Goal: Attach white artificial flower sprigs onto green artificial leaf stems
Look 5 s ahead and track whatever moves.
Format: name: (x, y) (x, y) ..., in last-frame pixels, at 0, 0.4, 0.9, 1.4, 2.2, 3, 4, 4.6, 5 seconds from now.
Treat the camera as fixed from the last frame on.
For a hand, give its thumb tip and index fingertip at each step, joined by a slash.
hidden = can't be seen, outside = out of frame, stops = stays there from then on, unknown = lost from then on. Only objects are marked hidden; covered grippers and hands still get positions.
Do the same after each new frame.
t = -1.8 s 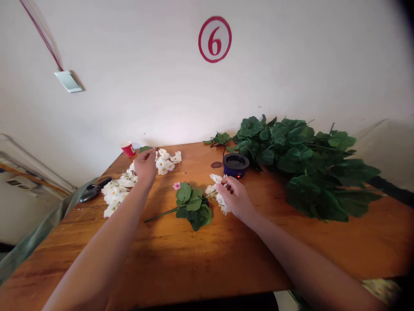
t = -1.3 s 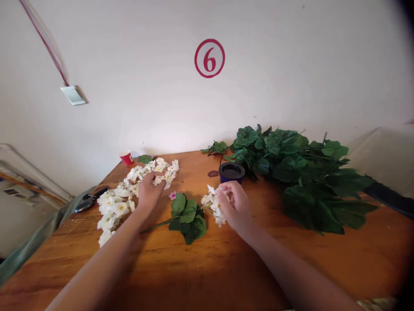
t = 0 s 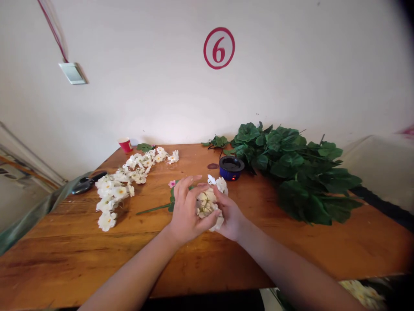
green leaf stem with white flowers: (172, 200) (172, 200) (172, 200) (172, 200) (172, 200) (188, 213) (185, 206) (184, 208) (181, 213)
white flower sprig: (208, 207) (205, 205) (200, 210) (190, 214) (214, 192) (235, 170) (235, 169) (235, 169) (238, 166)
left hand: (215, 208)/(209, 189) (202, 199)/(212, 191) (204, 204)/(208, 204) (205, 208)/(206, 214) (178, 186)/(184, 181) (188, 209)/(188, 202) (179, 179)/(185, 182) (182, 193)/(183, 200) (190, 207)/(189, 199)
right hand: (212, 185)/(199, 187) (211, 192)/(202, 189) (208, 204)/(194, 202) (195, 212)/(193, 205) (216, 192)/(221, 194) (237, 167)/(244, 175) (238, 167)/(246, 176) (237, 167)/(246, 177) (241, 164)/(251, 175)

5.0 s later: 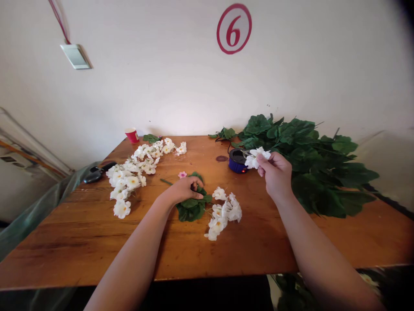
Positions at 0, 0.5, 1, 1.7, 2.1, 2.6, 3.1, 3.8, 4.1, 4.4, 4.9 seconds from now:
green leaf stem with white flowers: (193, 203) (199, 200) (203, 202) (209, 202) stops
white flower sprig: (256, 157) (250, 150) (245, 150) (241, 158) (232, 181) (232, 183) (233, 184) (229, 175) (227, 173) stops
left hand: (202, 197)/(201, 190) (205, 187)/(202, 188) (209, 188)/(208, 189) (210, 187)/(211, 187) (212, 189)/(213, 189) (213, 187)/(213, 188) (212, 187)/(212, 188) (213, 187)/(213, 188) (212, 185)/(212, 188) (211, 185)/(211, 188) (209, 187)/(211, 189)
right hand: (258, 156)/(267, 167) (248, 149)/(255, 149) (243, 150)/(248, 149) (238, 153)/(248, 157) (232, 176)/(237, 179) (231, 177)/(235, 179) (231, 177)/(234, 179) (225, 186)/(226, 179) (222, 182)/(225, 184) (221, 183)/(225, 186) (221, 185)/(222, 186)

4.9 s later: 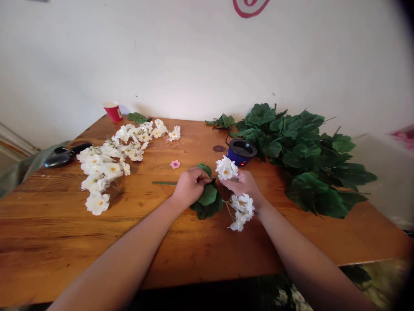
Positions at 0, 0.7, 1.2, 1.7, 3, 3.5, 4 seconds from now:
green leaf stem with white flowers: (209, 197) (203, 171) (200, 160) (200, 153) (211, 168) (205, 179) (200, 188)
white flower sprig: (226, 169) (200, 132) (202, 99) (202, 109) (212, 122) hidden hidden
left hand: (206, 180)/(208, 184) (195, 155)/(191, 157) (195, 152)/(195, 166) (167, 150)/(168, 153) (200, 168)/(200, 171) unknown
right hand: (220, 180)/(221, 181) (274, 158)/(267, 158) (193, 200)/(192, 206) (205, 190)/(205, 197) (194, 204)/(196, 212) (166, 159)/(167, 169) unknown

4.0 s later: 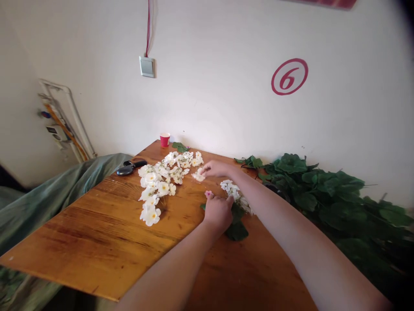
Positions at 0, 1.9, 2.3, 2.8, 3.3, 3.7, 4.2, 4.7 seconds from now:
green leaf stem with white flowers: (235, 223) (237, 233) (244, 235) stops
small white flower sprig: hidden (232, 206) (239, 197) (246, 203) (275, 193) (275, 181) (270, 187) (277, 185)
left hand: (226, 209)/(228, 206) (237, 210)/(238, 203) (240, 209)/(243, 211) (244, 211)/(245, 215) (248, 211)/(246, 209) (246, 212)/(242, 213) (245, 213)/(238, 211) (240, 217)/(234, 222)

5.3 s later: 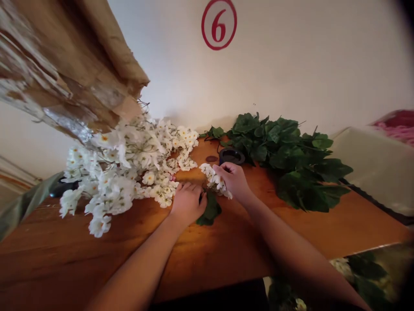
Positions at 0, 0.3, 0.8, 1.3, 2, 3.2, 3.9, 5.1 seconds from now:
green leaf stem with white flowers: (210, 207) (211, 208) (211, 211) (210, 210) (210, 209) (210, 212) (209, 212) (212, 197)
small white flower sprig: (215, 176) (216, 177) (217, 180) (218, 178) (219, 178) (220, 183) (220, 184) hidden
left hand: (204, 194)/(201, 196) (205, 194)/(202, 198) (207, 195)/(203, 199) (207, 195)/(204, 201) (205, 192)/(202, 199) (205, 196)/(203, 203) (204, 196)/(204, 203) (206, 187)/(206, 189)
right hand: (215, 166)/(220, 176) (217, 166)/(222, 176) (216, 167)/(221, 176) (215, 168)/(221, 177) (214, 190)/(212, 176) (218, 191)/(218, 192) (220, 192)/(219, 192) (236, 235)/(233, 242)

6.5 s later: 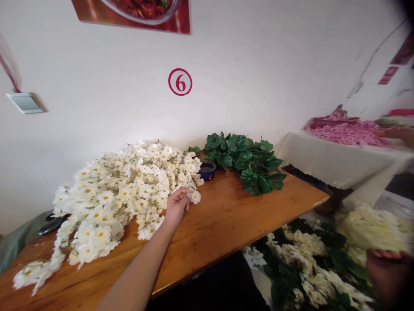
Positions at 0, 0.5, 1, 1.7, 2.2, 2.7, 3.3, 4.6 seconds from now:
green leaf stem: (261, 181) (261, 181) (261, 181) (261, 181) (261, 181) (261, 181) (253, 182) (217, 195)
left hand: (190, 197)/(192, 193) (182, 198)/(184, 188) (193, 199)/(196, 192) (201, 204)/(202, 196) (193, 197)/(194, 192) (192, 195)/(193, 198) (194, 194)/(192, 204) (207, 206)/(209, 199)

